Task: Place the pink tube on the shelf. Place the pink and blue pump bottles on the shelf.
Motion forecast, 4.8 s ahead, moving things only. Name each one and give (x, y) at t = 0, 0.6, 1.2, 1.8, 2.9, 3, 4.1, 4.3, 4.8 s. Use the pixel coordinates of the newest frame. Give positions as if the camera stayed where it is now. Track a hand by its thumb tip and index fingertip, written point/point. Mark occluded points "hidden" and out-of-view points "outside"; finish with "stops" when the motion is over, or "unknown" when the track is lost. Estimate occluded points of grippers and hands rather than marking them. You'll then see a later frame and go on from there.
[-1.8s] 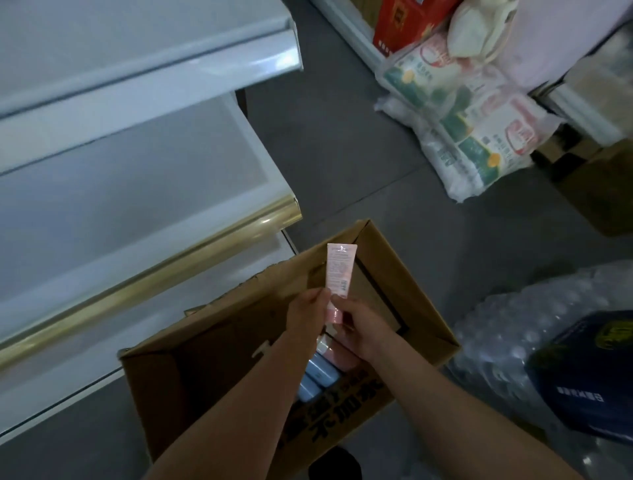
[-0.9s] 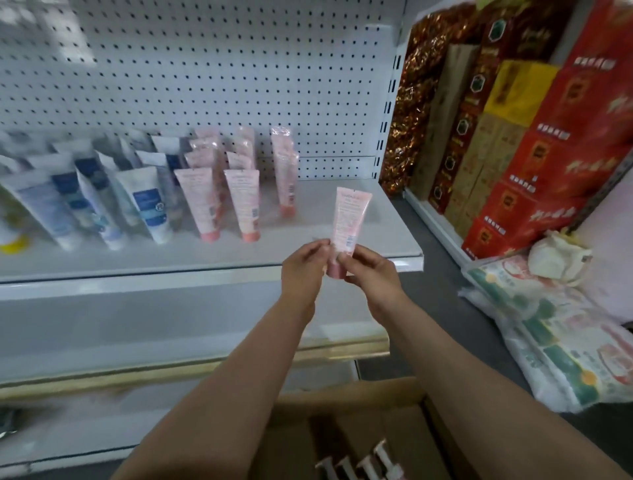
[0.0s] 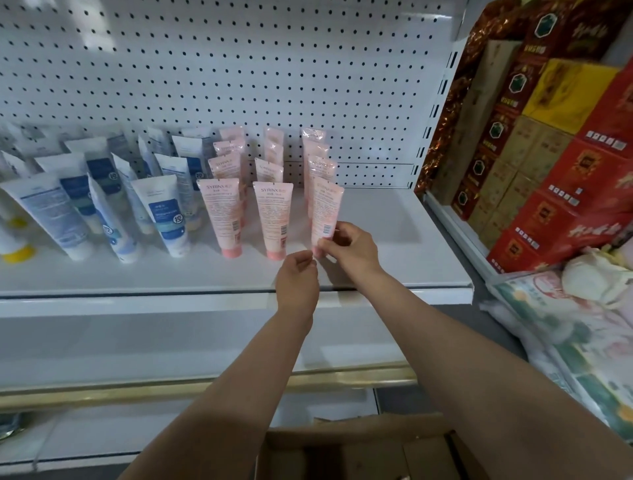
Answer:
pink pump bottle: outside outside outside outside outside outside (427, 272) (413, 237) (403, 214)
pink pump bottle: outside outside outside outside outside (444, 479) (489, 277) (468, 245) (445, 217)
left hand: (311, 265)/(312, 254) (386, 358)/(384, 354) outside outside (423, 467)/outside (414, 453)/(424, 469) (441, 283)/(431, 273) (424, 250)/(411, 233) (409, 226)/(396, 221)
right hand: (320, 244)/(324, 228) (420, 345)/(420, 336) outside outside (445, 477)/(430, 479) (449, 472)/(433, 472) (493, 290)/(469, 276) (463, 258)/(446, 249) (441, 224)/(433, 218)

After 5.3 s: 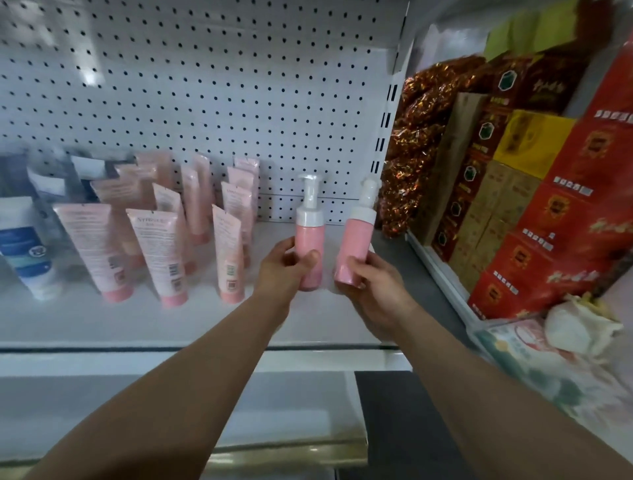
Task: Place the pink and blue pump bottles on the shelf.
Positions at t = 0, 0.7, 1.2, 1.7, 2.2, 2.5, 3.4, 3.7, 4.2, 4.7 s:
pink pump bottle: (310, 240) (312, 213) (303, 194) (301, 192) stops
pink pump bottle: (356, 239) (356, 208) (331, 196) stops
left hand: (317, 252)/(305, 241) (318, 232)/(310, 220) (308, 212)/(300, 207) (302, 210)/(294, 205) (304, 212)/(291, 215) (314, 229)/(292, 230) outside outside outside outside
right hand: (346, 264)/(345, 252) (332, 234)/(347, 220) (318, 223)/(331, 210) (321, 223)/(333, 210) (320, 222)/(341, 208) (343, 230)/(353, 234) outside outside outside outside

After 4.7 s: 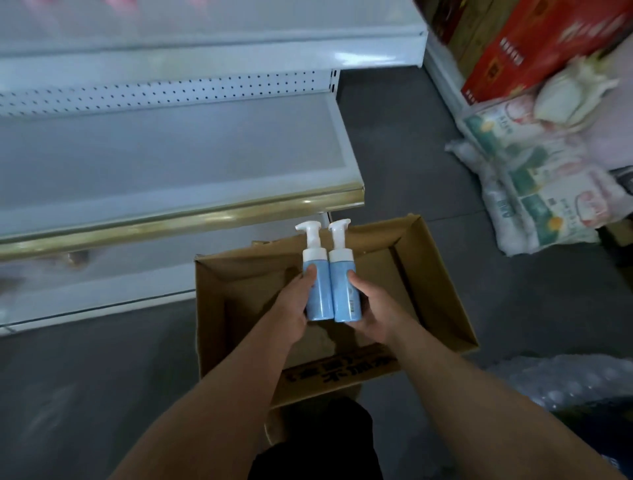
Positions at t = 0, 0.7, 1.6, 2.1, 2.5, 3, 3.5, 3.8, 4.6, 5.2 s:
blue pump bottle: (318, 280) (285, 83) outside outside outside outside outside outside outside outside
blue pump bottle: (343, 281) (381, 90) outside outside outside outside outside outside outside outside
left hand: (317, 265)/(322, 273) (330, 104)/(312, 92) outside/(320, 7) outside outside outside outside outside outside outside
right hand: (346, 275)/(333, 282) (394, 109)/(362, 87) outside/(397, 11) outside outside outside outside outside outside outside

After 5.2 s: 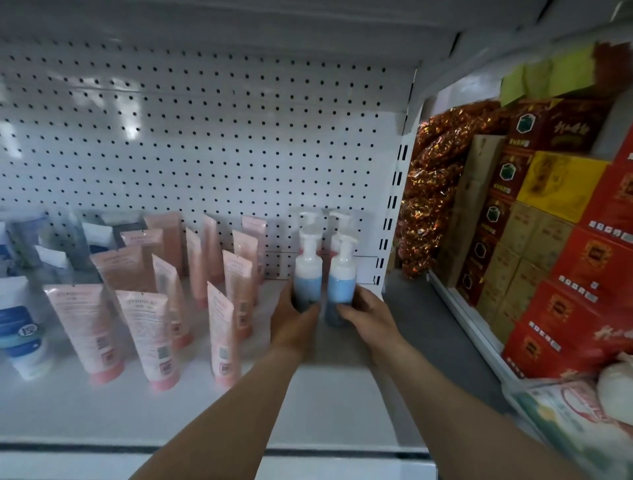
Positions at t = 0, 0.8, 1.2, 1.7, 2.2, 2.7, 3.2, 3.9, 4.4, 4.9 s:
left hand: (320, 308)/(305, 283) (315, 314)/(302, 284) (315, 314)/(305, 285) (316, 313)/(302, 289) (316, 310)/(300, 291) (316, 310)/(297, 291) (315, 311)/(297, 293) (316, 307)/(295, 291) (311, 307)/(290, 292) (312, 309)/(289, 292)
right hand: (339, 309)/(339, 289) (334, 311)/(351, 284) (338, 313)/(356, 283) (334, 311)/(355, 284) (331, 311)/(354, 286) (329, 312)/(353, 287) (330, 310)/(352, 288) (329, 311)/(351, 288) (327, 315)/(346, 290) (327, 315)/(345, 289)

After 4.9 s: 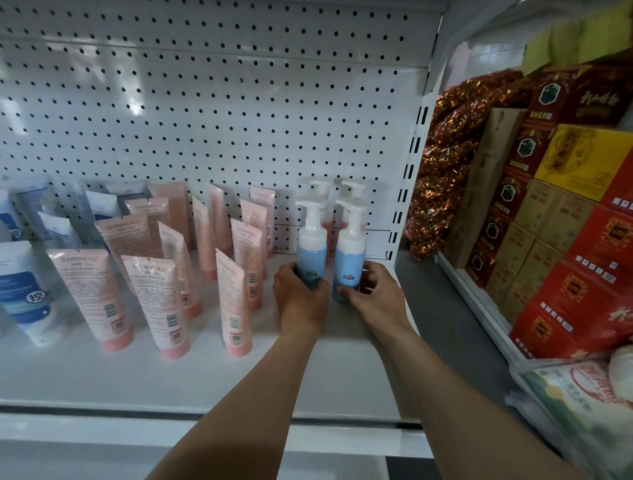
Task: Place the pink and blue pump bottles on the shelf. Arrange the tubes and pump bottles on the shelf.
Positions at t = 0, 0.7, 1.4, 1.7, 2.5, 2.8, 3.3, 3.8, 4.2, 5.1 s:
pink pump bottle: (318, 211) (318, 211) (318, 211) (319, 204) (308, 222) (308, 220) (306, 231) stops
pink pump bottle: (347, 213) (347, 213) (347, 213) (341, 214) (340, 219) (341, 218) (308, 228) stops
blue pump bottle: (349, 257) (344, 273) stops
pink tube: (218, 213) (218, 213) (218, 213) (218, 213) (218, 213) (218, 213) (218, 213) (218, 213) (228, 207) (233, 211)
left hand: (323, 282)/(299, 265) (333, 247)/(305, 233) (326, 169)/(305, 175) (329, 184)/(316, 182) (314, 187)/(308, 188) (315, 181)/(304, 176) (236, 136)/(230, 141) (215, 165)/(213, 171) (214, 184)/(217, 180) (226, 189)/(221, 186)
right hand: (338, 288)/(358, 261) (364, 258)/(368, 260) (357, 189)/(367, 185) (351, 197)/(353, 191) (343, 209)/(347, 196) (345, 200)/(351, 195) (299, 139)/(303, 135) (230, 164)/(239, 171) (234, 158)/(240, 181) (274, 199)/(259, 192)

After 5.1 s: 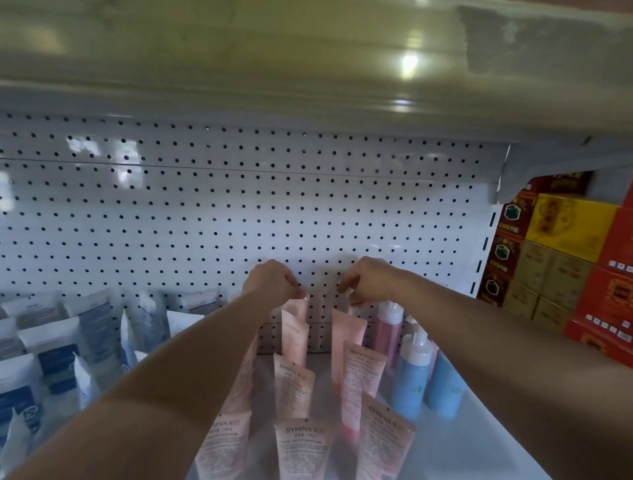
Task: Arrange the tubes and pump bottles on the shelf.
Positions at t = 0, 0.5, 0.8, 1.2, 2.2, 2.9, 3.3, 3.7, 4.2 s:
pink tube: (349, 301) (346, 307) (345, 307) (341, 307) (341, 307) (341, 306) (339, 304) (337, 306) (332, 307)
right hand: (358, 302)/(339, 295) (345, 298)/(341, 297) (340, 298)/(338, 294) (336, 297)/(334, 295) (337, 289)/(335, 291) (341, 301)/(337, 296) (337, 296)/(335, 290) (335, 298)/(336, 293) (338, 304)/(342, 298)

